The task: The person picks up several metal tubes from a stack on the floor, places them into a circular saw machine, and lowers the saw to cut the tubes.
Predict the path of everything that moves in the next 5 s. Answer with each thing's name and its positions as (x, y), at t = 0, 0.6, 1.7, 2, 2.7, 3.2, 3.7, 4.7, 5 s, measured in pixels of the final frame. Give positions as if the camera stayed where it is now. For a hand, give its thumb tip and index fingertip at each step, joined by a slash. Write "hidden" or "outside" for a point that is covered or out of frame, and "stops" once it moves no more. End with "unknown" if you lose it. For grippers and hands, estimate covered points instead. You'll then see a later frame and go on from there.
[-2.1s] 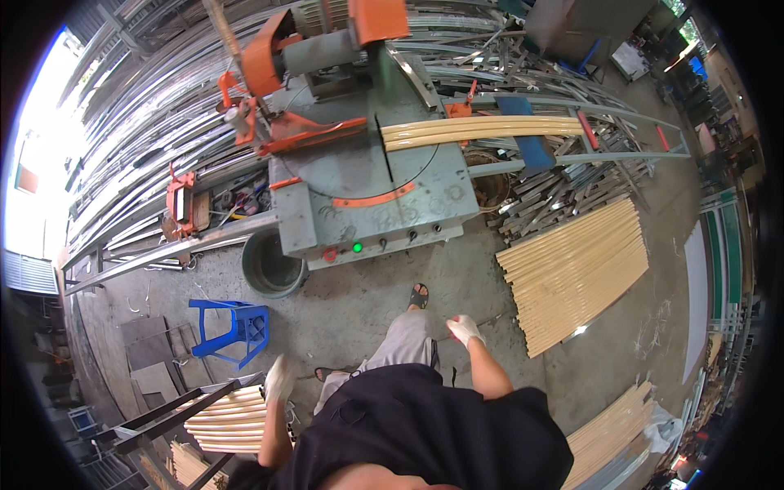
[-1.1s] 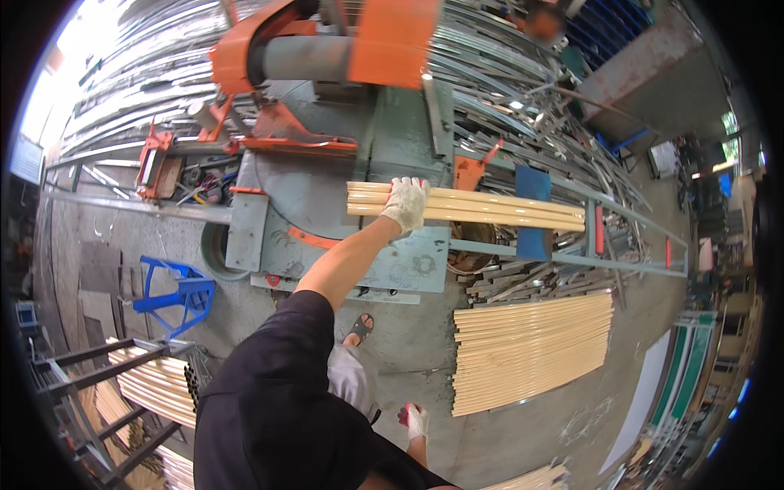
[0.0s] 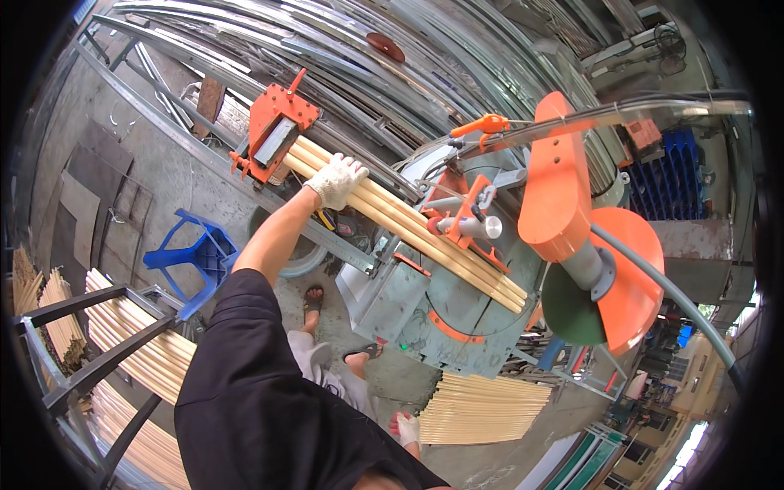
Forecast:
orange circular saw head with lever handle: (588, 257) (588, 257) (588, 257) (588, 257) (588, 257) (588, 257) (588, 257) (574, 347) (567, 339)
left hand: (344, 193)/(359, 175) (334, 201)/(352, 163) (351, 220)/(381, 182) (363, 211)/(379, 182) (352, 203)/(375, 172) (350, 198)/(365, 170) (355, 199)/(372, 172) (352, 392)/(347, 370) outside
right hand: (397, 412)/(396, 413) (413, 376)/(412, 376) (399, 382)/(398, 382) (401, 386)/(402, 385) (415, 363)/(420, 364) (415, 366)/(417, 364) (424, 371)/(428, 374) outside outside

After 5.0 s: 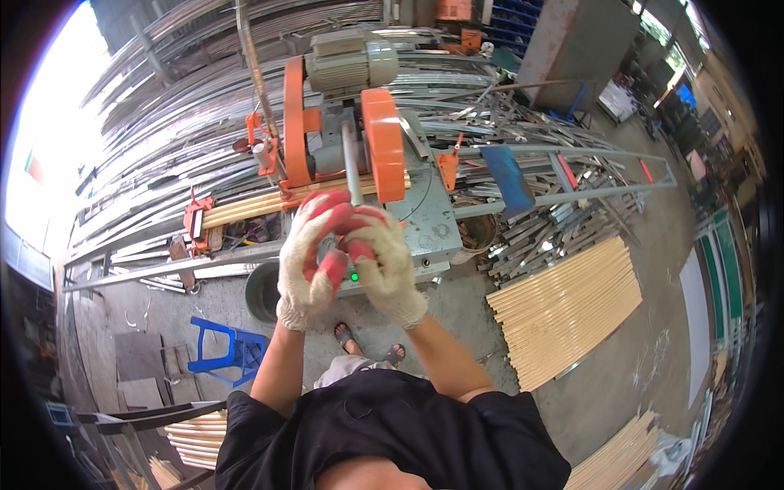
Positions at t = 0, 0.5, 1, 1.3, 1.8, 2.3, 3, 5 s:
left hand: (341, 254)/(342, 209) (377, 261)/(385, 237) (379, 264)/(386, 241) (377, 268)/(386, 243) (378, 278)/(387, 253) (378, 284)/(387, 260) (378, 297)/(389, 274) unknown
right hand: (355, 252)/(349, 239) (351, 268)/(346, 252) (353, 273)/(351, 250) (351, 276)/(351, 246) (352, 286)/(350, 265) (354, 291)/(351, 275) (355, 302)/(353, 282) (394, 188)/(390, 176)

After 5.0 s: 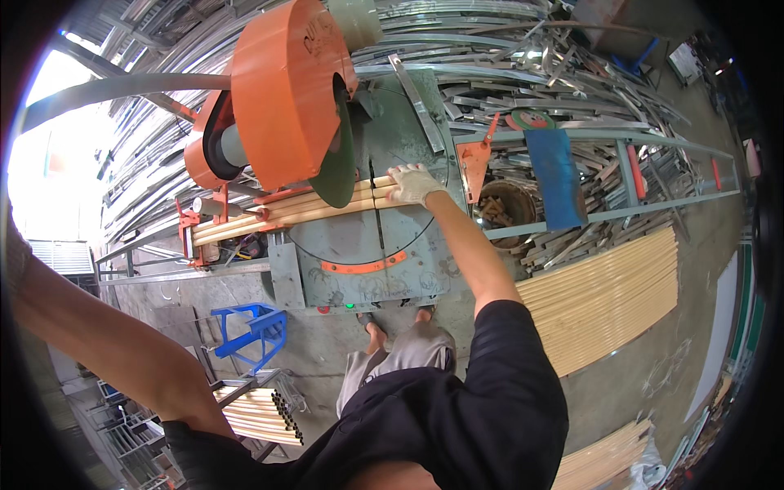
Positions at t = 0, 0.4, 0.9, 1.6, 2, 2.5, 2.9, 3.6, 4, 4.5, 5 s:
bundle of three beige metal tubes: (279, 212) (279, 212) (279, 212) (265, 216) (237, 244) (217, 362) (252, 339) (323, 451) (276, 442) (249, 424) (248, 422)
short beige tube offcuts: (392, 190) (464, 212) hidden hidden hidden hidden hidden hidden hidden hidden hidden
right hand: (399, 195)/(396, 173) (475, 224)/(471, 210) (417, 286)/(426, 288) (381, 307)/(395, 312) (404, 352)/(416, 352) (391, 348)/(403, 348) (420, 347)/(427, 347) (403, 353)/(406, 353) (348, 373)/(351, 374) (308, 377)/(314, 376) (289, 387)/(296, 386)

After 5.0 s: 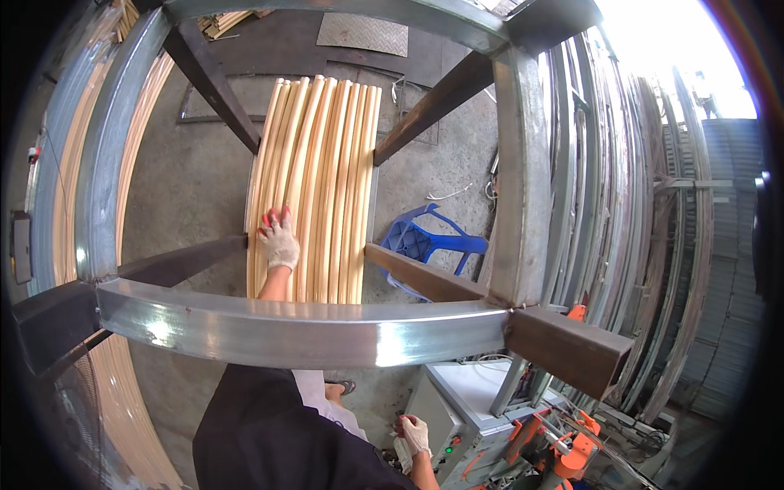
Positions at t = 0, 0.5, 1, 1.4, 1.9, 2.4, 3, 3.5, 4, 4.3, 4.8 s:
bundle of three beige metal tubes: (284, 190) (288, 190) (292, 188) (310, 183) (316, 187) (318, 187) (304, 183) (310, 184) (312, 186) (338, 197) (344, 230)
left hand: (293, 236)/(283, 208) (286, 216)/(274, 205) (302, 212)/(279, 201) (321, 210)/(300, 194) (321, 207)/(305, 187) (323, 203)/(310, 190) (306, 194)/(294, 180) (317, 197)/(303, 187) (315, 202)/(306, 199) (338, 215)/(333, 206) (362, 258)/(364, 243)
right hand: (404, 417)/(400, 418) (390, 409)/(386, 410) (393, 412)/(390, 412) (392, 413)/(386, 413) (391, 415)/(387, 415) (387, 416)/(382, 416) (396, 409)/(394, 415) (389, 410)/(387, 414) (392, 413)/(389, 413) (383, 423)/(380, 423) (363, 447)/(359, 447)

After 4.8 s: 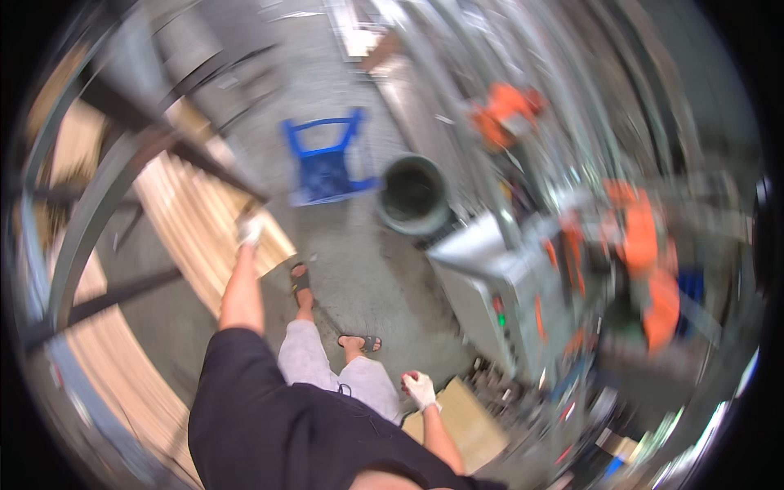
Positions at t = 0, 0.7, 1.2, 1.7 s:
left hand: (256, 215)/(252, 203) (398, 334)/(394, 333) (486, 372)/(481, 371) (481, 395)/(475, 391)
right hand: (404, 376)/(403, 378) (413, 444)/(407, 442) (423, 437)/(416, 434) (390, 441)/(387, 436)

